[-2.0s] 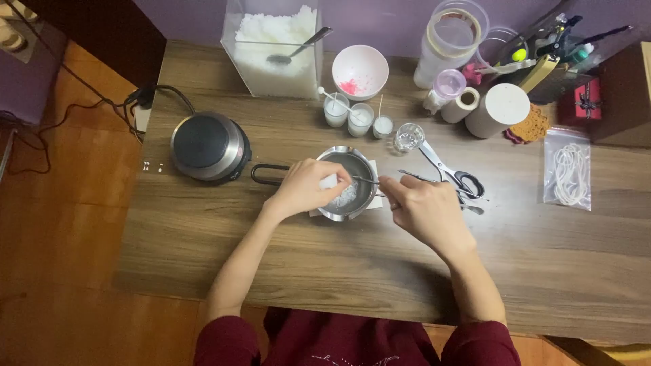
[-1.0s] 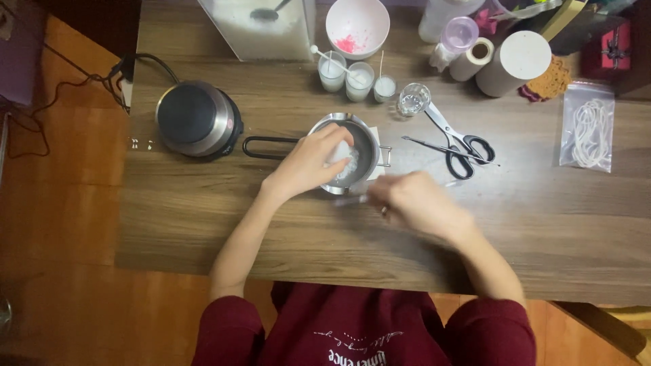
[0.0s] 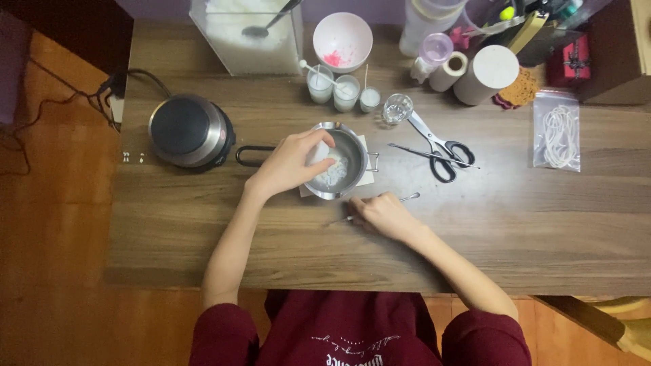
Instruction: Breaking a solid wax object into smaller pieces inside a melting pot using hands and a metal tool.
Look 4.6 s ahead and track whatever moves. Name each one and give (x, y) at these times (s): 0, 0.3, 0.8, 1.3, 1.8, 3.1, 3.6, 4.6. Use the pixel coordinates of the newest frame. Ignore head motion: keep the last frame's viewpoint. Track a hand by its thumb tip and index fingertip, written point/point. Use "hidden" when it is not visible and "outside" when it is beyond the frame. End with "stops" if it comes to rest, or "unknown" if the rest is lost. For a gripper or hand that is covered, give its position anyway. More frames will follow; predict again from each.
white wax chunk: (318, 154) (318, 154) (317, 152) (312, 147) (311, 149) (313, 160) (313, 163) (303, 148)
long metal spatula spoon: (374, 209) (381, 198) (371, 156) (384, 161) (383, 175) (378, 189) (376, 186) (390, 150)
left hand: (329, 163)/(332, 150) (328, 165)/(330, 151) (329, 158)/(331, 148) (312, 118)/(333, 143) (309, 126)/(328, 146) (311, 137)/(326, 159) (314, 135)/(327, 164) (331, 143)/(331, 145)
right hand: (358, 220)/(360, 209) (361, 213)/(361, 195) (349, 174)/(354, 159) (356, 162)/(349, 157) (371, 175)/(350, 162) (367, 189)/(351, 165) (365, 192)/(349, 167) (387, 147)/(357, 140)

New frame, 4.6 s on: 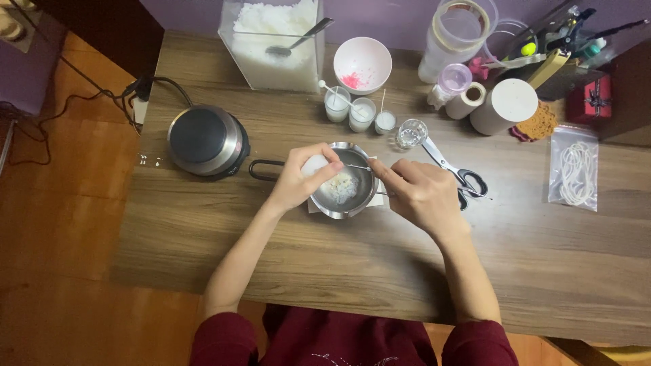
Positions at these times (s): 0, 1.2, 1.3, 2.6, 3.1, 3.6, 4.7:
long metal spatula spoon: (402, 176) (395, 201) (396, 201) (380, 205) (394, 184) (403, 182) (403, 197)
left hand: (344, 164)/(343, 165) (322, 149)/(340, 171) (323, 149)/(341, 172) (317, 148)/(337, 179) (323, 150)/(337, 172) (346, 171)/(346, 172) (319, 143)/(345, 155)
right hand: (399, 173)/(370, 164) (382, 205)/(368, 184) (382, 205)/(367, 184) (367, 208)/(353, 183) (386, 184)/(363, 177) (391, 173)/(372, 171) (390, 195)/(372, 176)

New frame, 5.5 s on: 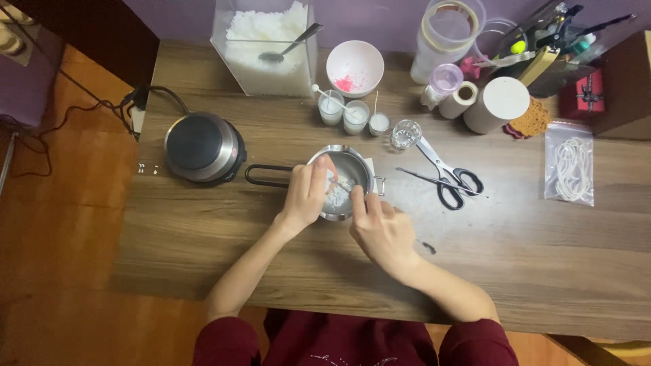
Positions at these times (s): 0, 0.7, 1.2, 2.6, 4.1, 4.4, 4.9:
white wax chunk: (325, 180) (318, 180) (315, 180) (319, 180) (326, 187) (324, 187) (322, 195)
long metal spatula spoon: (384, 216) (379, 206) (376, 197) (404, 186) (407, 205) (404, 216) (397, 224)
left hand: (319, 157)/(335, 182) (313, 154)/(333, 183) (314, 151)/(333, 185) (341, 176)/(345, 178) (350, 200)/(344, 186) (324, 170)/(344, 187) (320, 177)/(341, 200)
right hand: (367, 214)/(359, 193) (363, 210)/(351, 193) (362, 203)/(349, 190) (390, 185)/(384, 187) (392, 203)/(365, 186) (390, 218)/(365, 198) (381, 228)/(356, 204)

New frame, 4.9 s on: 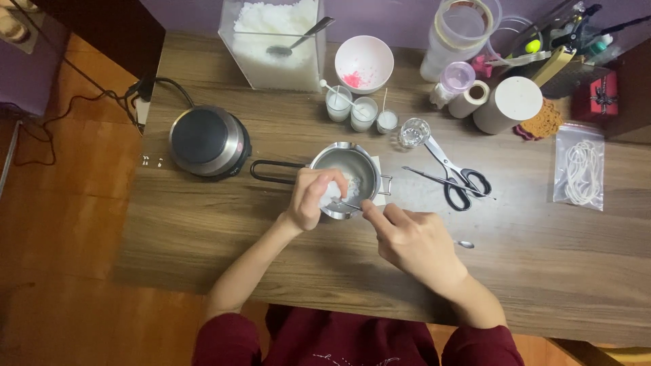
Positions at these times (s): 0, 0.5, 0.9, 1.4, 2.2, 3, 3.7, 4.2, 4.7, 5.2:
white wax chunk: (329, 192) (323, 191) (318, 185) (320, 175) (323, 175) (322, 184) (329, 189) (322, 185) (311, 174) (308, 169)
long metal spatula spoon: (404, 223) (387, 224) (376, 214) (379, 199) (423, 190) (396, 216) (391, 226) (379, 222) (366, 203) (382, 190)
left hand: (327, 174)/(348, 197) (315, 172)/(339, 194) (300, 163)/(335, 184) (304, 151)/(336, 171) (347, 175)/(351, 172) (320, 162)/(338, 188) (322, 172)/(338, 195) (310, 164)/(336, 189) (299, 148)/(328, 174) (298, 142)/(326, 162)
right hand: (387, 227)/(363, 202) (370, 229)/(353, 208) (364, 218)/(344, 197) (369, 204)/(345, 183) (405, 189)/(387, 178) (379, 217)/(359, 199) (375, 228)/(359, 208) (359, 215)/(350, 195) (361, 202)/(341, 185) (375, 195)/(352, 174)

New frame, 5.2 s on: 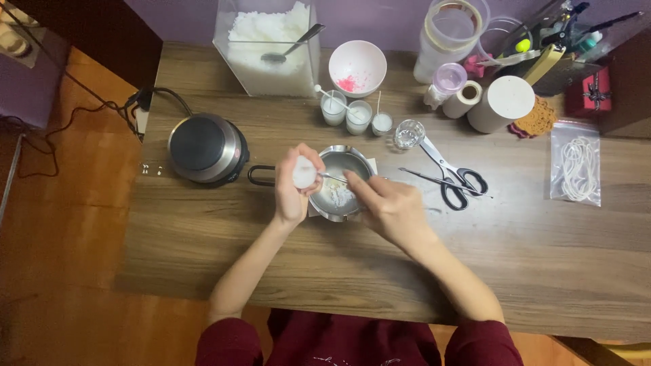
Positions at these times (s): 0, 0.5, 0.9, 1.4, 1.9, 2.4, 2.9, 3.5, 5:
white wax chunk: (303, 173) (317, 180) (321, 180) (322, 178) (318, 180) (332, 188) (312, 178) (321, 185) (320, 185)
long metal spatula spoon: (377, 192) (411, 195) (407, 195) (403, 194) (417, 188) (416, 192) (387, 208) (397, 215) (378, 220)
left hand: (293, 147)/(322, 165) (339, 184)/(340, 184) (348, 182)/(350, 175) (351, 181)/(351, 175) (343, 178)/(347, 179) (343, 192)/(338, 189) (307, 150)/(333, 178) (321, 170)/(349, 184) (313, 163)/(336, 188)
right hand: (370, 197)/(347, 177) (393, 195)/(370, 180) (387, 193)/(368, 180) (384, 192)/(364, 176) (400, 182)/(380, 170) (395, 187)/(381, 181) (371, 208)/(354, 190) (379, 212)/(367, 199) (360, 212)/(351, 194)

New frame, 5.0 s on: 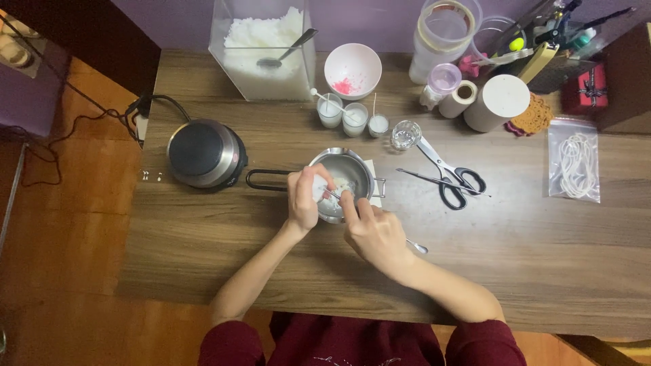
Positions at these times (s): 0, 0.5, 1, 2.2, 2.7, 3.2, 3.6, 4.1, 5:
white wax chunk: (317, 187) (306, 175) (303, 171) (317, 178) (321, 179) (329, 186) (324, 183) (315, 182) (308, 176)
long metal spatula spoon: (376, 221) (360, 197) (374, 185) (399, 191) (387, 206) (380, 224) (381, 215) (374, 206) (396, 181)
left hand: (310, 165)/(334, 190) (295, 152)/(324, 173) (296, 145)/(320, 165) (322, 158)/(340, 175) (323, 162)/(332, 180) (326, 164)/(335, 185) (314, 160)/(338, 187) (302, 157)/(336, 181) (336, 171)/(338, 170)
right hand: (358, 213)/(348, 196) (354, 201)/(335, 184) (364, 184)/(347, 176) (381, 193)/(368, 184) (372, 210)/(353, 185) (359, 209)/(356, 194) (364, 211)/(353, 192) (364, 208)/(342, 188) (380, 185)/(360, 169)

